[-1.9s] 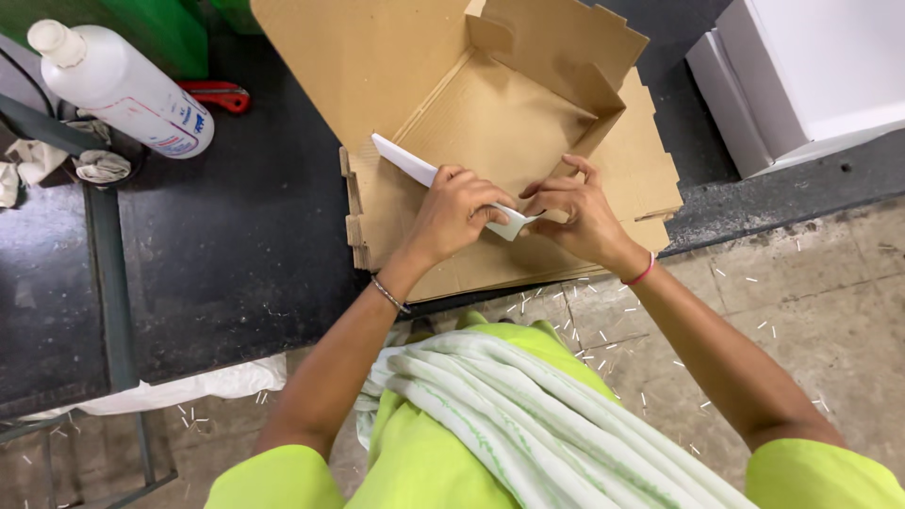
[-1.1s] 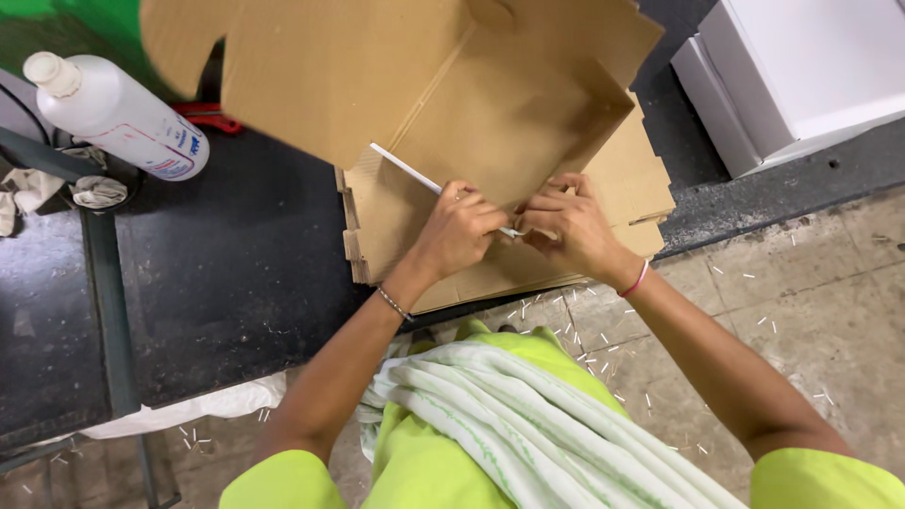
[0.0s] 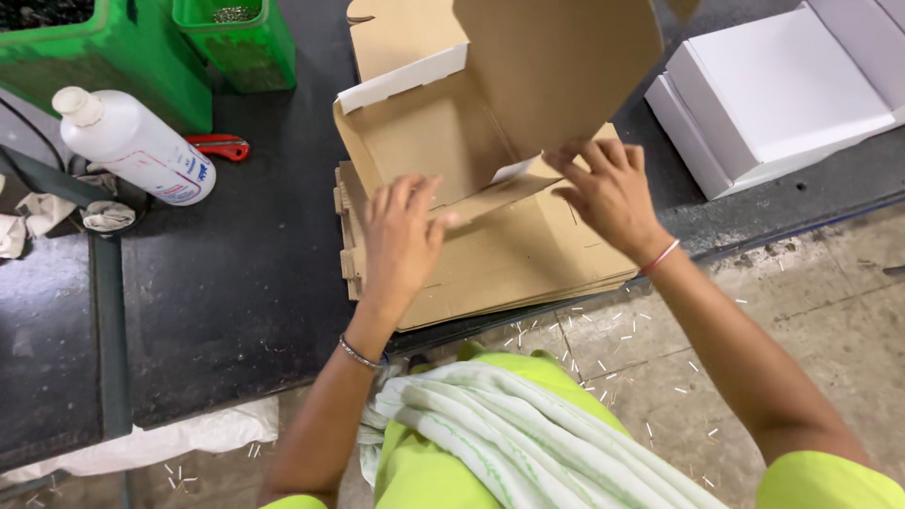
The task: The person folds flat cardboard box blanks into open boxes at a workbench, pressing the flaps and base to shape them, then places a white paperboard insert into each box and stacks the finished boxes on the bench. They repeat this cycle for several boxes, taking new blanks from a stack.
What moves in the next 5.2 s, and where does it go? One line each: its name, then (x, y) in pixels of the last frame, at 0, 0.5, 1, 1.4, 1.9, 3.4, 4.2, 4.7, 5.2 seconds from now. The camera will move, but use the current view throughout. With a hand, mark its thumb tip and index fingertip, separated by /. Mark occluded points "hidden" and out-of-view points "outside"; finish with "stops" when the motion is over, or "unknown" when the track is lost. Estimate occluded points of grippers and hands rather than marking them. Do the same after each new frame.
cardboard box with white outside: (445, 139) (450, 99) (489, 40) (476, 41) (492, 89) (543, 165) (528, 165) (496, 161) (492, 159)
left hand: (451, 218)/(436, 180) (488, 243)/(425, 188) (503, 185)/(474, 151) (483, 157)/(465, 164) (473, 170)/(460, 130) (476, 231)/(468, 213) (458, 245)/(453, 216) (430, 216)/(436, 212) (425, 219)/(438, 216)
right hand: (563, 194)/(551, 163) (581, 210)/(578, 169) (627, 106)/(610, 90) (604, 97)/(584, 82) (587, 129)/(553, 109) (593, 261)/(598, 224) (517, 254)/(526, 226) (449, 233)/(453, 228) (443, 240)/(449, 233)

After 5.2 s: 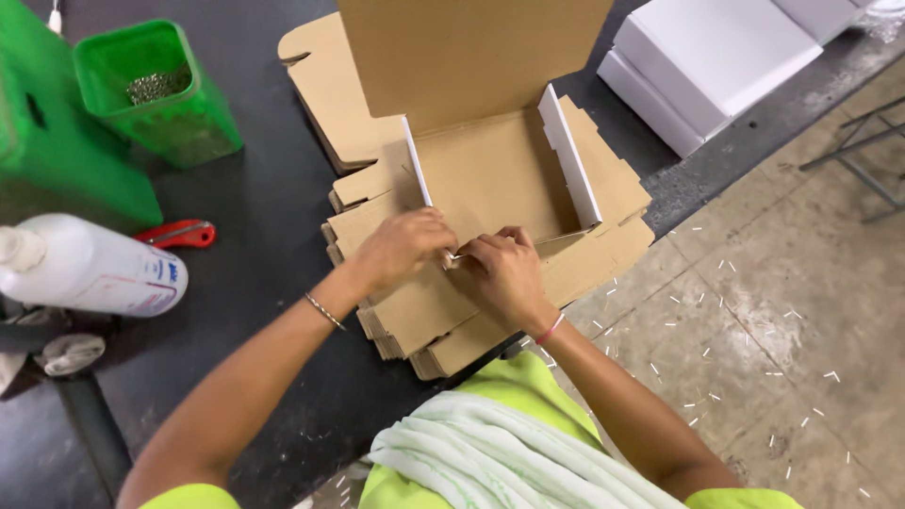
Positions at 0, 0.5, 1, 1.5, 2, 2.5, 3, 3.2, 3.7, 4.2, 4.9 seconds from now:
cardboard box with white outside: (492, 170) (512, 170) (540, 158) (485, 170) (199, 431) outside hidden hidden hidden hidden hidden
cardboard box with white outside: hidden hidden hidden hidden (486, 202) (486, 202) (486, 202) (486, 202) (486, 202) (503, 210) (491, 213)
left hand: (435, 253)/(449, 246) (483, 256)/(471, 244) (481, 234)/(476, 207) (457, 273)/(459, 256) (291, 498)/(286, 503) outside (357, 348)/(321, 334) (422, 337)/(397, 319) (447, 325)/(406, 313) (442, 320)/(402, 318) (433, 328)/(417, 309)
right hand: (462, 270)/(467, 261) (560, 211)/(557, 185) (590, 182)/(594, 157) (553, 301)/(534, 256) (472, 338)/(463, 335) (436, 392)/(433, 385) (445, 398)/(442, 390) (488, 305)/(491, 269) (603, 244)/(609, 213) (619, 199)/(624, 170) (602, 205)/(595, 192)

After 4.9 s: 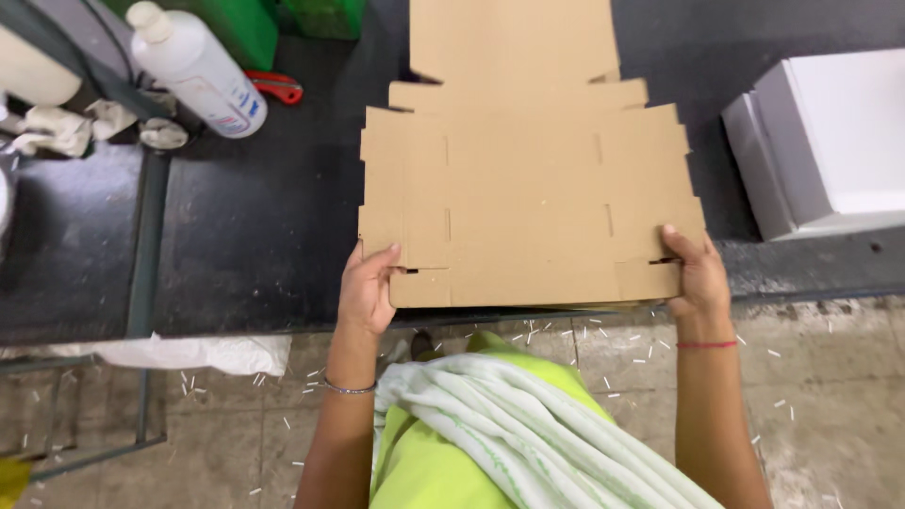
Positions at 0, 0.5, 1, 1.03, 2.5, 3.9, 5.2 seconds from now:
cardboard box with white outside: (523, 163) (515, 156) (513, 175) (514, 174) (511, 181) (488, 224) (532, 190)
left hand: (393, 248)/(392, 223) (528, 257)/(501, 204) (469, 166)/(440, 148) (466, 157)/(437, 142) (468, 115)/(470, 128) (362, 478)/(405, 429) (422, 274)/(426, 262)
right hand: (666, 228)/(668, 211) (517, 248)/(533, 212) (596, 174)/(590, 164) (604, 161)/(594, 156) (559, 118)/(559, 129) (789, 238)/(732, 251) (574, 283)/(549, 268)

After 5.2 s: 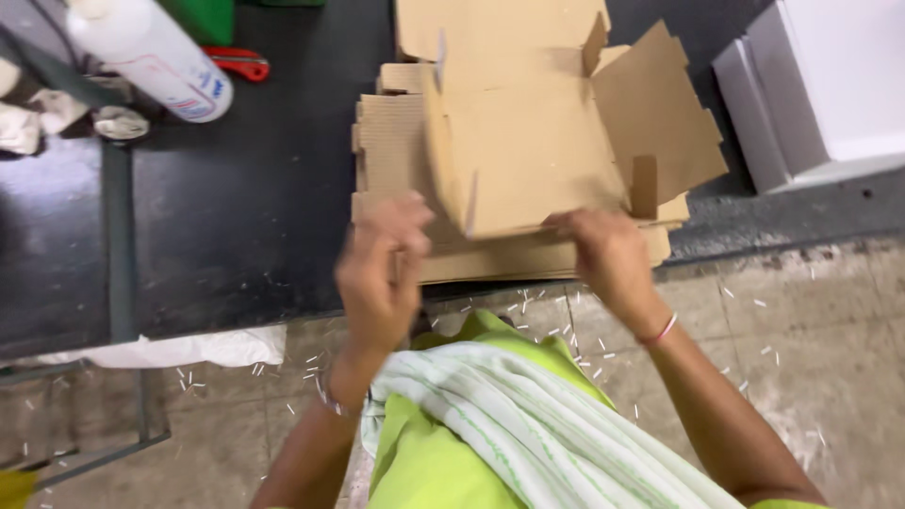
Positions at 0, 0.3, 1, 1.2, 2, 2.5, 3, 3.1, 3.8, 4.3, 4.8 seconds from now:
cardboard box with white outside: (530, 134) (521, 109) (523, 119) (523, 121) (520, 126) (550, 100) (548, 94) (552, 99) (465, 103) (475, 129) (475, 124)
left hand: (416, 236)/(420, 224) (384, 40)/(405, 39) (413, 38)/(423, 41) (449, 69)/(432, 51) (450, 103)/(430, 71) (481, 188)/(463, 185) (545, 186)/(522, 166) (544, 187)/(523, 171) (470, 206)/(473, 174) (424, 181)/(426, 160) (508, 251)/(484, 206)
right hand: (577, 238)/(550, 224) (559, 217)/(543, 204) (560, 216)/(545, 204) (552, 218)/(529, 200) (507, 232)/(520, 214) (578, 213)/(564, 180) (556, 193)/(567, 183) (552, 190)/(565, 184) (641, 164)/(620, 117) (565, 239)/(560, 181) (597, 197)/(552, 167)

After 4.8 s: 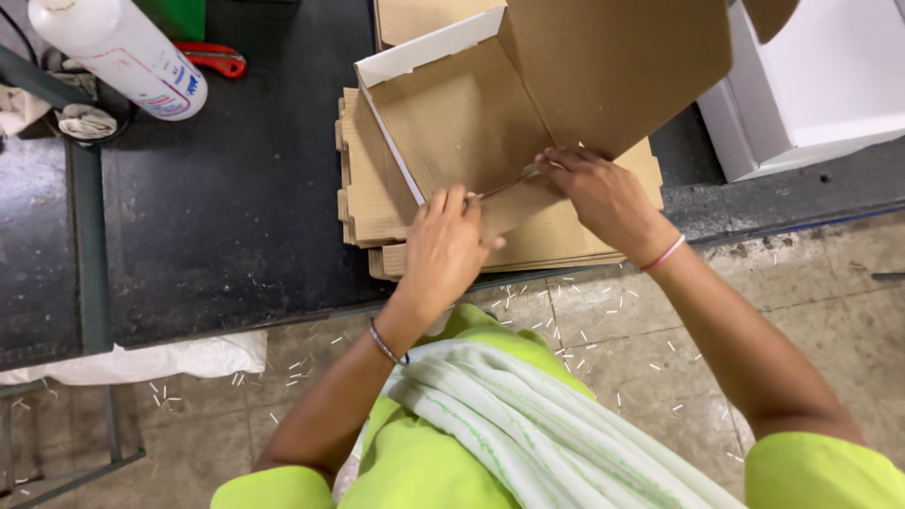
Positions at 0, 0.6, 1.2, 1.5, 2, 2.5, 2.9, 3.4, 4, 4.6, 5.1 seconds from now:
cardboard box with white outside: (467, 120) (470, 120) (480, 116) (480, 102) (484, 105) (492, 112) (453, 143) outside outside outside hidden
left hand: (498, 244)/(474, 201) (483, 225)/(476, 212) (480, 231)/(471, 214) (466, 189)/(449, 180) (466, 162)/(472, 148) (507, 181)/(489, 180) (454, 232)/(461, 219) (117, 355)/(80, 334) outside outside (391, 219)/(343, 188)
right hand: (581, 189)/(538, 162) (591, 173)/(542, 163) (588, 165)/(538, 167) (570, 139)/(545, 133) (543, 138)/(523, 124) (516, 188)/(530, 155) (493, 220)/(484, 191) (446, 211)/(447, 186) (449, 210)/(446, 187) (448, 217)/(446, 200) (603, 185)/(647, 150)

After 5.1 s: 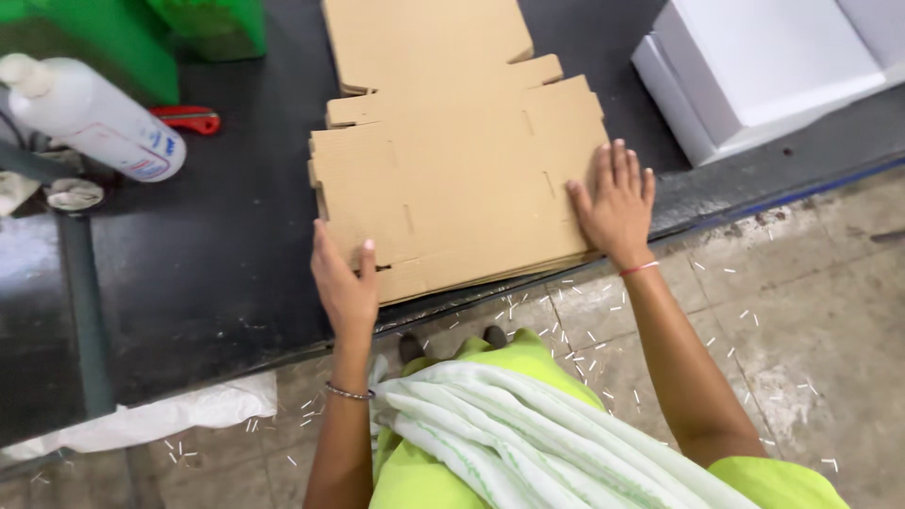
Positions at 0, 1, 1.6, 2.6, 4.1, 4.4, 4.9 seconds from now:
cardboard box with white outside: (460, 156) (464, 139) (449, 131) (455, 151) (445, 162) (445, 163) (440, 171)
left hand: (371, 244)/(321, 221) (378, 249)/(369, 230) (479, 224)/(441, 187) (388, 145)/(356, 129) (374, 94)/(363, 98) (344, 89)/(367, 119) (290, 284)/(314, 277)
right hand: (570, 183)/(607, 144) (596, 184)/(590, 176) (477, 224)/(493, 178) (508, 116)/(514, 110) (546, 47)/(531, 95) (533, 49)/(527, 102) (636, 197)/(602, 207)

